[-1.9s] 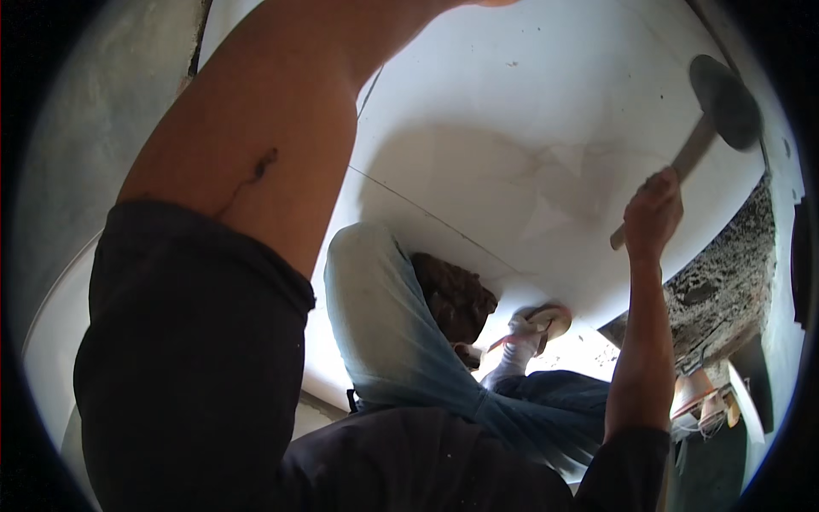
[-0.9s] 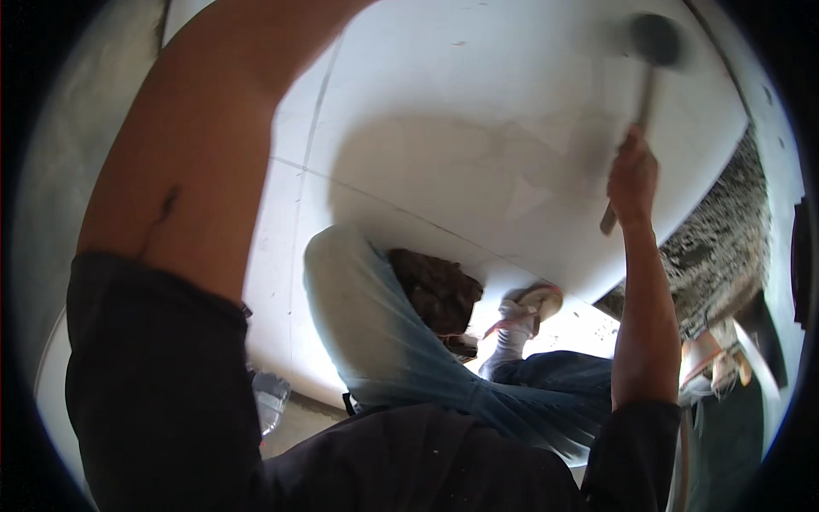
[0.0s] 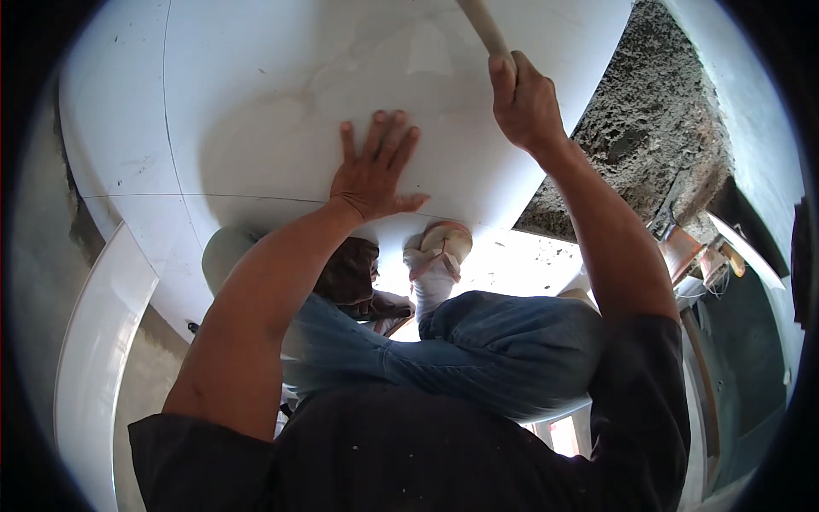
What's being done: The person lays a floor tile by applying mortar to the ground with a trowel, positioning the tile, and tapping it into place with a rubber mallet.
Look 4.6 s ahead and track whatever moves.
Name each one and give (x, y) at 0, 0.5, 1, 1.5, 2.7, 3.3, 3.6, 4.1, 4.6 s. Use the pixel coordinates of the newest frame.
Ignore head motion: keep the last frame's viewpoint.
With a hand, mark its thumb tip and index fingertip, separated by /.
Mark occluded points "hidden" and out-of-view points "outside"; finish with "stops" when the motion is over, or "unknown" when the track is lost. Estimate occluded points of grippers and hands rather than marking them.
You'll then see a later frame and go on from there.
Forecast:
rubber mallet with wooden handle: (484, 26) outside (501, 17) (500, 1) (542, 27) (503, 66) (438, 83) (475, 72) (452, 113)
left hand: (420, 192)/(403, 128) (417, 218)/(435, 159) (424, 219)/(448, 158) (423, 207)/(423, 141) (399, 159)/(351, 113) (390, 157)/(350, 103) unknown
right hand: (483, 57)/(499, 75) (507, 17)/(513, 37) (526, 63)/(525, 80) (516, 59)/(508, 91) (490, 100)/(492, 120) (470, 139)/(476, 149) (470, 142)/(479, 149) (467, 143)/(478, 159) (477, 169)/(485, 179)

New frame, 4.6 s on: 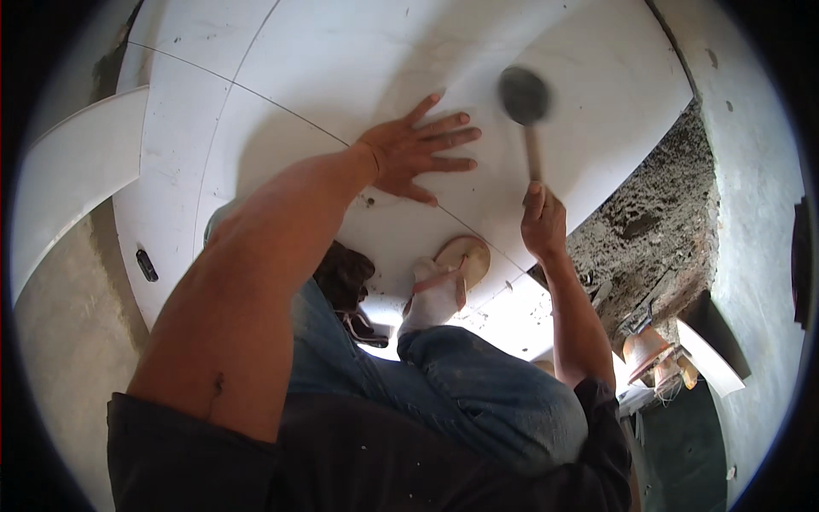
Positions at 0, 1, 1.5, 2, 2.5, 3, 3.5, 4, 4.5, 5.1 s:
rubber mallet with wooden handle: (530, 131) (538, 159) (540, 145) (557, 102) (573, 112) (526, 79) (578, 88) (526, 67) (537, 56) (560, 113)
right hand: (537, 186)/(532, 202) (526, 201)/(521, 216) (529, 187)/(521, 202) (551, 161)/(521, 193) (541, 132)/(526, 155) (546, 124)/(536, 158) (541, 112)/(539, 136) (523, 105)/(523, 132) (542, 98)/(525, 128) (531, 125)/(526, 136)

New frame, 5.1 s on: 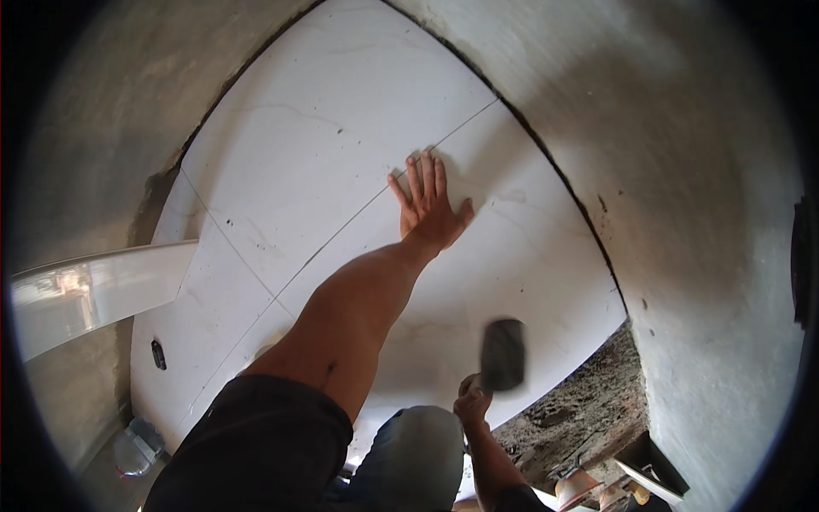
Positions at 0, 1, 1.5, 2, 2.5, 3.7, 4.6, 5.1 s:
rubber mallet with wooden handle: (495, 369) (487, 385) (526, 355) (564, 376) (556, 359) (507, 381) (502, 379) (485, 390)
right hand: (471, 380)/(469, 381) (468, 390)/(465, 393) (493, 381)/(487, 388) (521, 389)/(499, 397) (524, 389)/(504, 395) (493, 403)/(472, 413) (477, 402)/(477, 406) (478, 412)/(470, 415)

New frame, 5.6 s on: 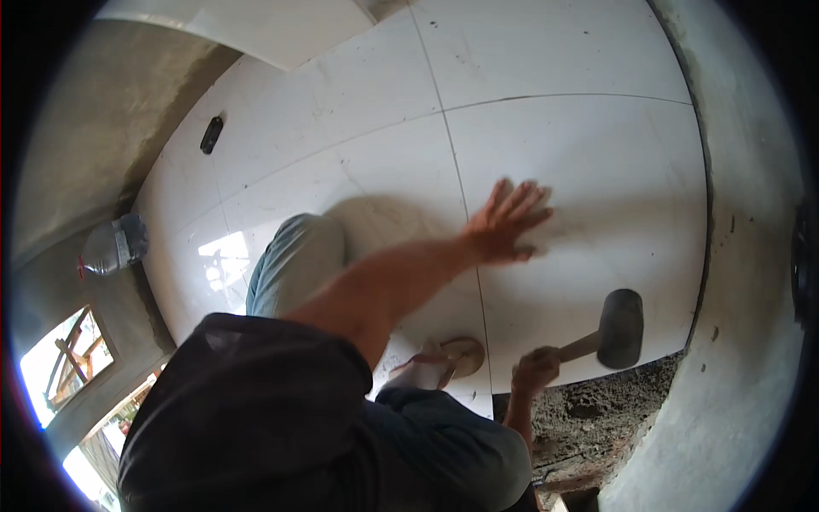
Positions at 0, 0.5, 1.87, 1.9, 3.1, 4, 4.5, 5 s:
rubber mallet with wooden handle: (598, 340) (574, 323) (589, 311) (591, 311) (603, 331) stops
dark brown rag: (353, 303) (353, 303) (343, 312) (342, 310) (442, 322) (386, 323) (383, 334) (385, 346)
metal putty knife: hidden hidden hidden hidden (464, 357) (539, 389) (461, 148) (454, 138)
left hand: (533, 240)/(545, 195) (496, 205)/(464, 161) (344, 315)/(359, 292) (349, 304)/(361, 281) (431, 304)/(451, 302) (394, 354)/(396, 347) (403, 203)/(381, 169) (426, 325)/(430, 304)
right hand: (544, 342)/(528, 350) (536, 341)/(525, 349) (555, 332)/(540, 337) (558, 336)/(547, 341) (452, 384)/(468, 374) (524, 410)/(511, 404) (468, 188)/(481, 185) (466, 183)/(475, 178)

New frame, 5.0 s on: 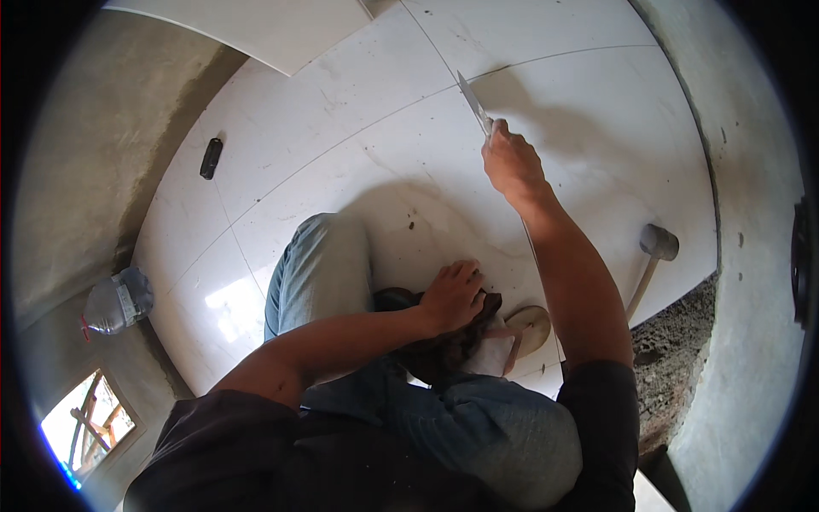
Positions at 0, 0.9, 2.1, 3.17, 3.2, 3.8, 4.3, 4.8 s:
rubber mallet with wooden handle: (649, 266) (649, 266) (649, 266) (619, 300) (615, 301) (617, 322) (642, 263) (638, 284)
dark brown rag: (442, 338) (426, 346) (411, 341) hidden hidden hidden (455, 364) (455, 364)
metal putty knife: (476, 106) (538, 263) (572, 404) (602, 405) stops
left hand: (482, 304)/(481, 280) (470, 336)/(468, 305) (406, 367)/(405, 332) (571, 232)/(573, 189) (572, 233)/(573, 191) (565, 242)/(569, 199) (560, 219)/(570, 178) (494, 112)/(472, 77)
right hand: (495, 146)/(502, 141) (545, 296)/(549, 288) (573, 421)/(573, 415) (592, 310)/(583, 316) (590, 312)/(582, 320) (584, 322)/(581, 324) (614, 302)/(609, 301) (601, 306)/(592, 311)

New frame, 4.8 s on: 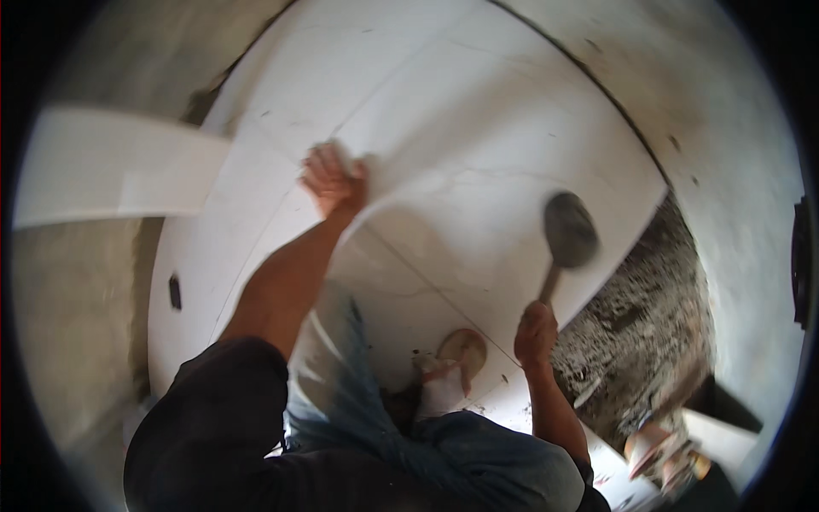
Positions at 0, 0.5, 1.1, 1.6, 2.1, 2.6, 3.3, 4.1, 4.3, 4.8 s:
rubber mallet with wooden handle: (558, 262) (535, 249) (550, 261) (532, 238) (523, 238) (544, 226) (547, 206) (529, 237) (545, 229) (553, 223)
left hand: (362, 164)/(329, 144) (435, 114)/(399, 85) (489, 59)/(466, 28) (485, 58)/(462, 28) (469, 78)/(455, 47) (456, 160)/(447, 122) (461, 168)/(452, 126) (462, 176)/(452, 133) (461, 201)/(460, 156) (448, 260)/(469, 222)
right hand: (531, 300)/(530, 305) (535, 295)/(532, 306) (540, 292)/(536, 303) (524, 286)/(532, 292) (521, 276)/(528, 286) (529, 266)/(524, 280) (536, 271)/(535, 284) (526, 281)/(526, 300) (540, 271)/(535, 286) (538, 275)/(532, 292)

